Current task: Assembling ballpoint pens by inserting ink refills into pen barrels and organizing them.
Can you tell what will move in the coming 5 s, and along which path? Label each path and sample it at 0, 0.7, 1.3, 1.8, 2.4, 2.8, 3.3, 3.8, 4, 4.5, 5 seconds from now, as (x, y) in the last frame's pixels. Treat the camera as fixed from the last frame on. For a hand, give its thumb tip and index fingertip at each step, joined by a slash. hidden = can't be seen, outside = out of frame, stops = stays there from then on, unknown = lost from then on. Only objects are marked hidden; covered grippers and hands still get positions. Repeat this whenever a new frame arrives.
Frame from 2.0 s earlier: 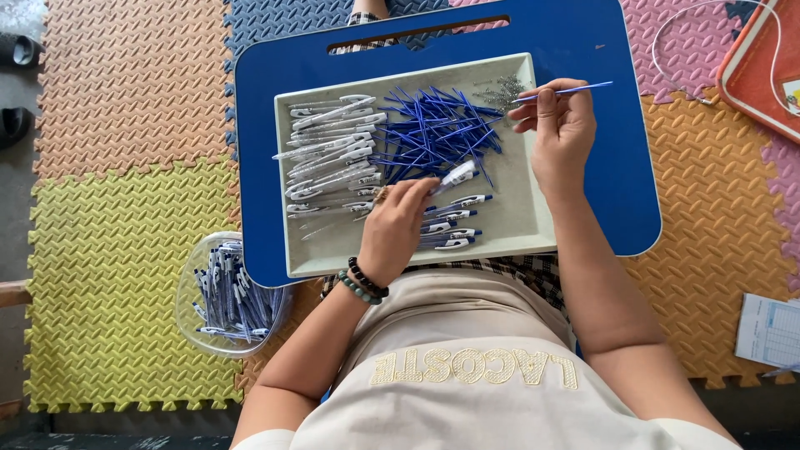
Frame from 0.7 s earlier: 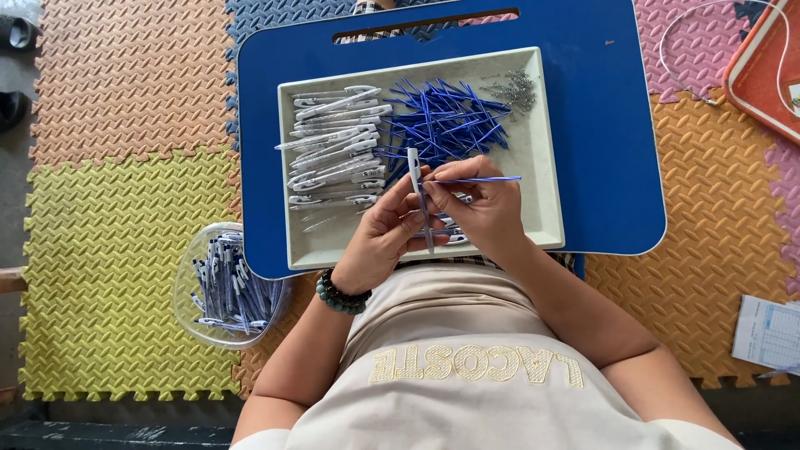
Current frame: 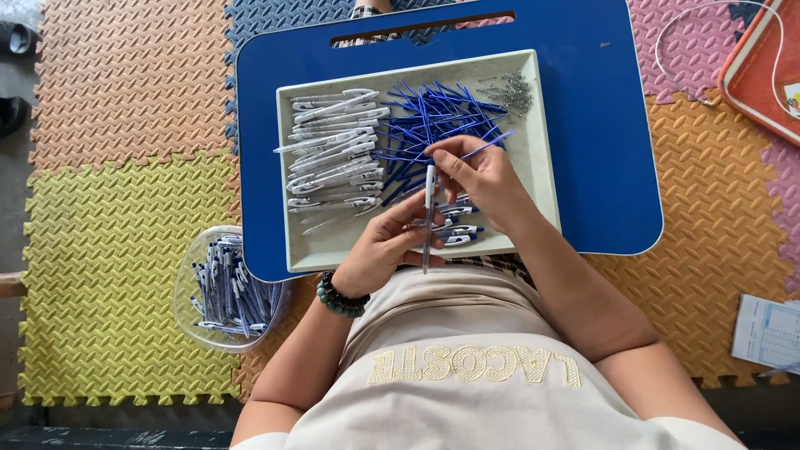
white and clear pen: (429, 215) (407, 241) (397, 244) (385, 249) (345, 218) (315, 173) hidden hidden hidden hidden hidden
white and clear pen: hidden hidden hidden hidden (435, 186) (435, 186) (435, 186) (438, 183) (432, 191) (410, 204) (415, 208)
blue ink refill: (475, 151) (512, 94) hidden hidden hidden hidden hidden hidden hidden hidden hidden
blue ink refill: hidden (440, 167) (424, 159) (435, 161) (435, 194) (499, 144) (533, 77) (536, 103) (516, 135) (470, 121) (471, 160)
dark blue pen plunger: (432, 160) (464, 119) hidden hidden hidden hidden (501, 171) (501, 171) (501, 179) (479, 161) (479, 161)
left hand: (426, 229)/(430, 186) (404, 253)/(421, 222) (393, 255)/(402, 205) (391, 239)/(407, 219) (346, 195)/(368, 204) (317, 171)/(312, 165) (335, 162)/(326, 149) (436, 188)/(437, 187) (428, 197)/(422, 194) (396, 211)/(408, 196) (412, 218)/(412, 182)
right hand: (437, 158)/(434, 153) (469, 95)/(464, 102) (436, 149)/(441, 165) (426, 163)/(423, 179) (430, 197)/(424, 213) (488, 152)/(481, 168) (519, 82)/(515, 95) (514, 109)/(508, 128) (502, 141)/(505, 165) (456, 126)/(463, 141) (440, 173)/(443, 169)

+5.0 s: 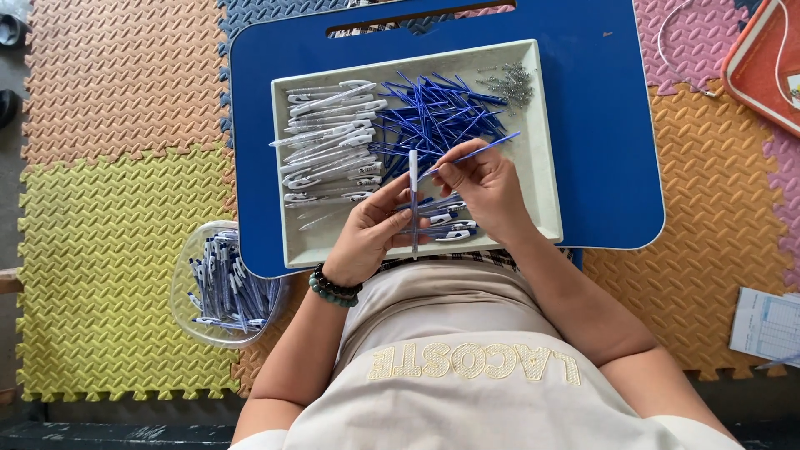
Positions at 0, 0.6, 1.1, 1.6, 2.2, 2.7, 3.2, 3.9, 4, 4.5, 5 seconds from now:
white and clear pen: (414, 202) (412, 205) (414, 199) (420, 216) (400, 232) (395, 218) (378, 231) (317, 141) stops
blue ink refill: (470, 154) (461, 190) (451, 214) (472, 151) (473, 108) hidden hidden hidden hidden hidden hidden
blue ink refill: hidden hidden hidden hidden hidden hidden (451, 148) (549, 79) (545, 80) (572, 78) (482, 149)
left hand: (410, 213)/(410, 176) (412, 213)/(413, 176) (417, 211)/(412, 175) (422, 225)/(422, 189) (403, 237)/(407, 199) (395, 204)/(409, 189) (378, 212)/(396, 204) (319, 146)/(310, 144) (355, 153)/(349, 149) (427, 190)/(427, 183) (417, 193)/(414, 163)
right hand: (439, 167)/(442, 163) (414, 192)/(426, 185) (416, 192)/(420, 197) (421, 160)/(425, 166) (442, 132)/(454, 105) (421, 159)/(397, 184) (451, 141)/(432, 151) (537, 74)/(536, 78) (536, 74)/(534, 78) (562, 73)/(548, 77) (439, 166)/(449, 159)

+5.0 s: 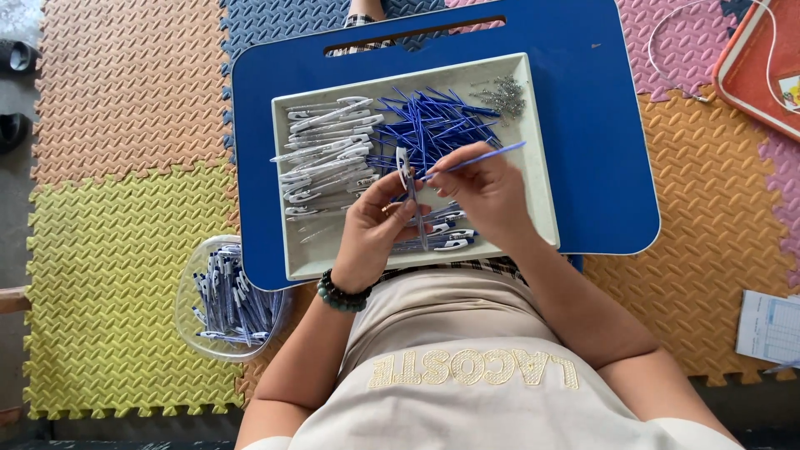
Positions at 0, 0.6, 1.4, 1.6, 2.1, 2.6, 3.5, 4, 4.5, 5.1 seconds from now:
white and clear pen: (411, 196) (413, 208) (414, 221) (410, 227) (404, 232) (408, 238) (388, 240) (379, 253) (307, 171) hidden
blue ink refill: (475, 160) (459, 194) (461, 166) (467, 173) (468, 162) (480, 140) hidden hidden hidden hidden
blue ink refill: hidden hidden hidden hidden hidden hidden hidden (423, 183) (497, 117) (549, 84)
left hand: (414, 204)/(410, 174) (416, 216)/(405, 183) (416, 228)/(415, 193) (409, 237)/(409, 203) (404, 241)/(409, 207) (409, 247)/(411, 214) (391, 226)/(403, 213) (381, 238)/(393, 230) (303, 182)/(310, 156) (312, 152)/(304, 129)
right hand: (434, 177)/(444, 171) (411, 197)/(425, 193) (422, 169)/(418, 173) (416, 171)/(418, 181) (420, 169)/(415, 172) (422, 156)/(437, 167) (414, 186)/(394, 201) (424, 182)/(403, 185) (499, 115)/(482, 121) (542, 81)/(533, 83)

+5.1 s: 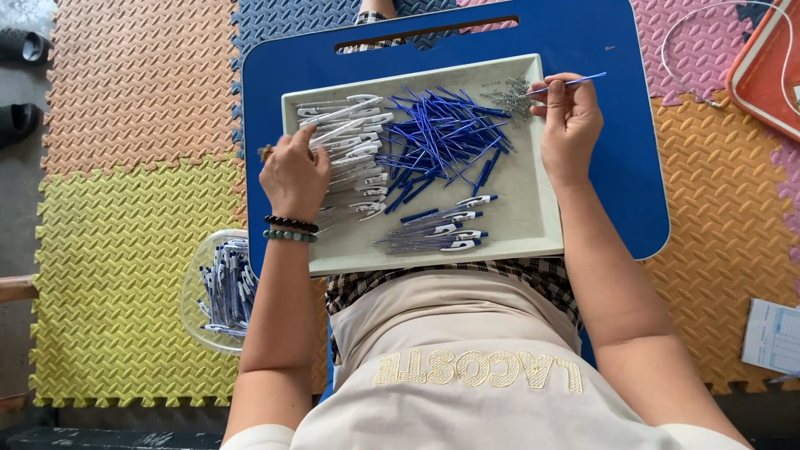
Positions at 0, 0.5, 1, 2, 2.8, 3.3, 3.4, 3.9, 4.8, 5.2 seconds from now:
white and clear pen: (451, 209) (451, 209) (451, 209) (452, 208) (402, 186) (418, 198) (425, 199) (439, 208) (420, 211) (420, 225)
blue ink refill: (562, 84) (563, 85) (560, 87) (564, 80) (554, 87) (545, 120) (514, 154) (489, 189) (475, 168) (467, 154)
left hand: (321, 148)/(314, 124) (288, 142)/(285, 112) (320, 147)/(309, 120) (461, 216)/(459, 198) (414, 186)/(416, 172) (421, 202)/(414, 173) (430, 205)/(422, 174) (440, 216)/(433, 185) (427, 215)/(419, 186) (423, 230)/(422, 199)
right hand: (556, 81)/(546, 83) (553, 84)/(544, 86) (551, 86)/(542, 88) (556, 81)/(543, 91) (546, 87)/(536, 98) (505, 130)/(511, 125) (472, 172)/(478, 166) (446, 194)/(454, 188) (445, 183)/(441, 165) (428, 168)/(430, 175)

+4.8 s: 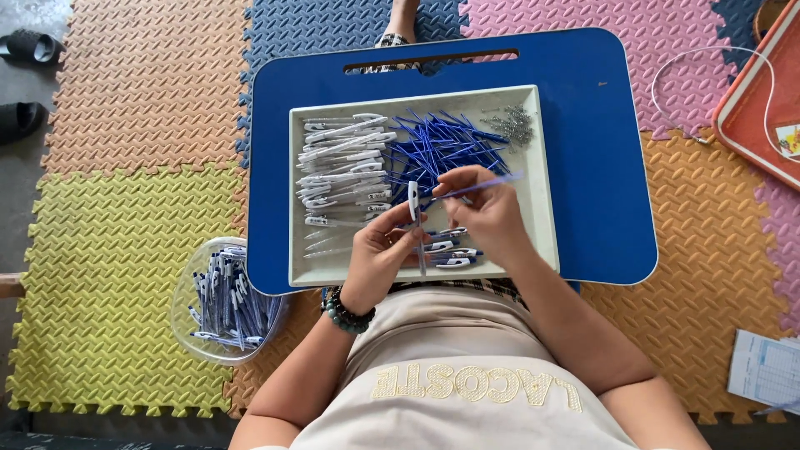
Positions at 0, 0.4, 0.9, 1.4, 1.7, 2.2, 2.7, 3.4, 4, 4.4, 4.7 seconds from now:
white and clear pen: (418, 228) (417, 241) (404, 250) (407, 252) (396, 251) (376, 246) (326, 215) (337, 216) stops
white and clear pen: hidden hidden hidden hidden hidden hidden (434, 238) (434, 238) (434, 238) (435, 233) (418, 220)
blue ink refill: (472, 189) (465, 175) (466, 166) hidden hidden hidden hidden hidden hidden hidden hidden
blue ink refill: hidden hidden hidden hidden (443, 194) (448, 189) (555, 119) (540, 127) (567, 139) (544, 166) (489, 204)
left hand: (424, 232)/(418, 203) (420, 247)/(420, 216) (407, 249)/(402, 210) (417, 223)/(424, 214) (408, 224)/(419, 217) (390, 222)/(402, 218) (338, 219)/(345, 204) (430, 235)/(438, 229) (434, 231)/(444, 216) (443, 238)/(451, 228) (421, 224)/(415, 187)
right hand: (443, 202)/(440, 185) (428, 187)/(429, 194) (442, 176)/(448, 168) (431, 198)/(415, 207) (456, 175)/(438, 178) (455, 182)/(439, 183) (550, 114)/(542, 119) (532, 127)/(526, 131) (519, 144)/(527, 142) (491, 166)/(500, 163) (435, 212)/(448, 204)

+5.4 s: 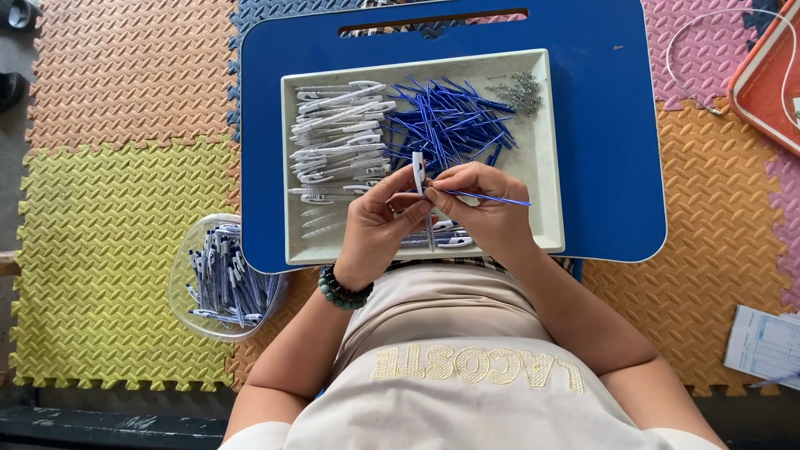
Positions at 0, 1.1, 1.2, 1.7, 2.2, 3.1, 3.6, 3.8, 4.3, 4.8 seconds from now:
white and clear pen: (424, 200) (424, 225) (417, 230) (404, 221) (393, 234) (325, 184) stops
white and clear pen: hidden hidden hidden hidden hidden (414, 229) (414, 231) (414, 222) (406, 208) (412, 211)
blue ink refill: (480, 196) (509, 114) (520, 99) hidden hidden hidden hidden hidden hidden hidden
blue ink refill: hidden hidden hidden hidden (439, 169) (562, 81) (573, 85) (562, 105) (470, 182) (463, 203)
dark blue pen plunger: hidden (451, 145) (470, 124) hidden hidden hidden hidden hidden hidden hidden
left hand: (428, 209)/(416, 167) (429, 231)/(430, 193) (421, 235)/(423, 198) (404, 204)/(409, 180) (402, 210)/(413, 199) (332, 189)/(344, 179) (411, 227)/(420, 223) (409, 223)/(423, 215) (410, 210)/(412, 177) (418, 211)/(417, 178)
right hand: (427, 196)/(437, 187) (465, 113)/(454, 122) (487, 93)/(475, 104) (443, 151)/(425, 163) (452, 155)/(430, 159) (556, 80)/(552, 82) (571, 84)/(556, 93) (529, 111)/(533, 110) (424, 193)/(438, 184) (418, 201)/(428, 200)

